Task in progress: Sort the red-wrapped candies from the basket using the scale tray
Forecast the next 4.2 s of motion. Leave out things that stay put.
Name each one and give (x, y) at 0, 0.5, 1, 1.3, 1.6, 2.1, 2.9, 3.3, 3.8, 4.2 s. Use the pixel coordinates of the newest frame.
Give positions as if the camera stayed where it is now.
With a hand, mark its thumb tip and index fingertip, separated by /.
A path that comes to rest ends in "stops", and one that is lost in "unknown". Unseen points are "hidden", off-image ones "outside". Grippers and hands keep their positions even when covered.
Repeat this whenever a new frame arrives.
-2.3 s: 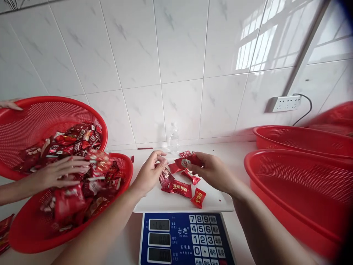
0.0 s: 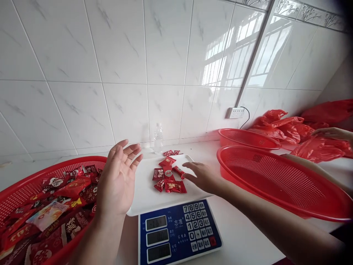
long dark red candy with gold lettering: (175, 187) (175, 187) (175, 187) (182, 182) hidden hidden hidden hidden hidden hidden
left hand: (119, 143)/(127, 142) (116, 143)/(122, 141) (120, 144)/(128, 142) (122, 145)/(128, 141) (123, 145)/(129, 141) (125, 146)/(131, 142) (127, 146)/(134, 144) (124, 146)/(129, 142) stops

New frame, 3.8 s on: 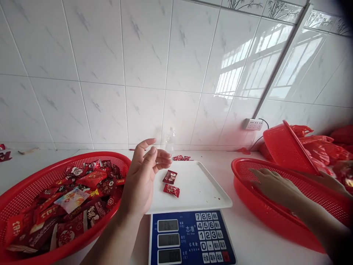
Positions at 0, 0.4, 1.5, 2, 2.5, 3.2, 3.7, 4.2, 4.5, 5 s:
large red packet with gold print: hidden hidden hidden hidden hidden (228, 200) (216, 183) (205, 189) stops
left hand: (156, 145)/(157, 142) (157, 146)/(159, 142) (191, 170)/(185, 160) (102, 189)/(102, 179) unknown
right hand: (248, 173)/(244, 168) (169, 191)/(165, 173) (210, 185)/(208, 172) (202, 195)/(196, 190) (206, 195)/(199, 192) (215, 189)/(202, 171) (210, 186)/(211, 166) (189, 209)/(184, 189) (196, 203)/(190, 186) (196, 199)/(192, 188)

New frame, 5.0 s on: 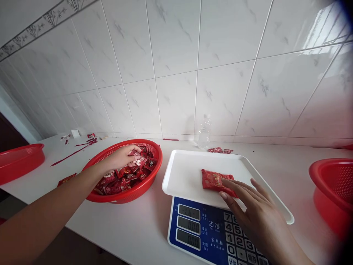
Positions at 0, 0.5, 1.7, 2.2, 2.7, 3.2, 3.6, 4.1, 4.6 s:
small maroon candy packet: (138, 159) (197, 175) stops
plain bright red packet: hidden hidden (132, 158) (166, 159) (140, 167) (118, 173) stops
small red and orange candy: hidden hidden hidden hidden hidden (143, 153) (160, 149) (196, 152) (215, 160)
red, black and white candy packet: hidden hidden hidden hidden hidden hidden (152, 163) (194, 171) (229, 181)
left hand: (143, 157)/(142, 155) (157, 168)/(162, 155) (133, 152)/(137, 143) (164, 150)/(168, 150) (144, 175)/(150, 161) (146, 156)/(146, 153) (163, 145)/(163, 154) (206, 159)/(205, 158) (232, 169)/(229, 164)
right hand: (222, 195)/(220, 182) (225, 193)/(222, 182) (224, 195)/(218, 185) (226, 191)/(220, 184) (222, 198)/(220, 180) (225, 196)/(220, 182) (226, 193)/(221, 183) (231, 189)/(225, 180) (239, 188)/(233, 198)

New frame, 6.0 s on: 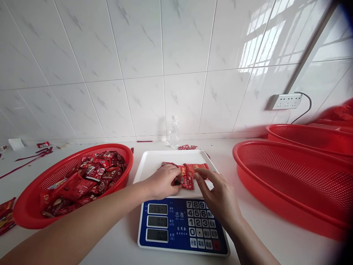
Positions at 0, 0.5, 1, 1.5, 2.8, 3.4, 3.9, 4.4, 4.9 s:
red, black and white candy packet: (187, 180) (187, 185) (197, 200) (197, 204) (183, 185) (180, 185) (182, 184) (192, 183) (192, 183)
red candy with white label: hidden hidden hidden hidden hidden hidden (113, 157) (173, 185) (172, 182)
left hand: (181, 187)/(181, 184) (194, 194)/(187, 182) (200, 209)/(191, 232) (198, 212)/(200, 237) unknown
right hand: (197, 174)/(193, 174) (197, 177)/(197, 188) (212, 193)/(204, 202) (205, 199)/(199, 217) (182, 193)/(178, 183) (182, 195)/(179, 185) (184, 191)/(179, 185) (203, 174)/(197, 172) (206, 169)/(204, 165)

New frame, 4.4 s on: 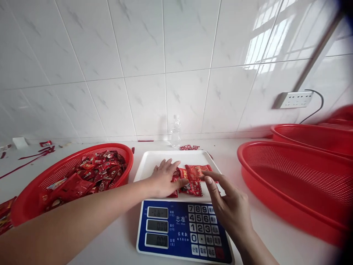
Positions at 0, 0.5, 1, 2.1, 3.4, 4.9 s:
red candy with white label: (174, 188) (173, 184) (172, 180) (172, 180) (172, 180) hidden
left hand: (190, 180)/(180, 161) (201, 170)/(196, 157) (137, 197)/(143, 179) (129, 185)/(135, 172) (127, 181)/(133, 172) (129, 181)/(137, 174)
right hand: (206, 177)/(199, 174) (209, 172)/(207, 166) (207, 174)/(203, 167) (248, 161)/(248, 152) (251, 152)/(258, 160) (256, 156)/(261, 154)

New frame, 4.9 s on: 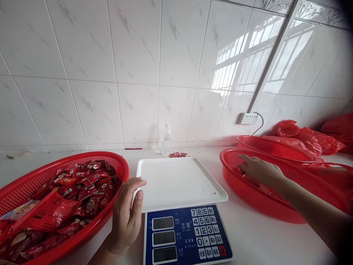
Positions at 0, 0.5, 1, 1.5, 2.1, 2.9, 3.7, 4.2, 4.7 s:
slim dark red candy with white print: hidden hidden hidden hidden hidden (140, 165) (200, 176) (208, 183) (181, 147)
red and gold candy: hidden hidden hidden hidden hidden (132, 181) hidden hidden (188, 179)
left hand: (139, 192)/(147, 183) (147, 192)/(153, 188) (116, 172)/(123, 169) (115, 191)/(113, 189) (123, 183)/(121, 180) (136, 174)/(139, 163) (209, 181)/(203, 176) (211, 183)/(202, 180) (180, 146)/(176, 144)
right hand: (236, 160)/(238, 158) (186, 189)/(181, 180) (194, 192)/(189, 183) (199, 189)/(192, 184) (198, 192)/(191, 186) (199, 190)/(192, 185) (212, 183)/(206, 181) (216, 186)/(213, 179) (211, 184)/(210, 172)

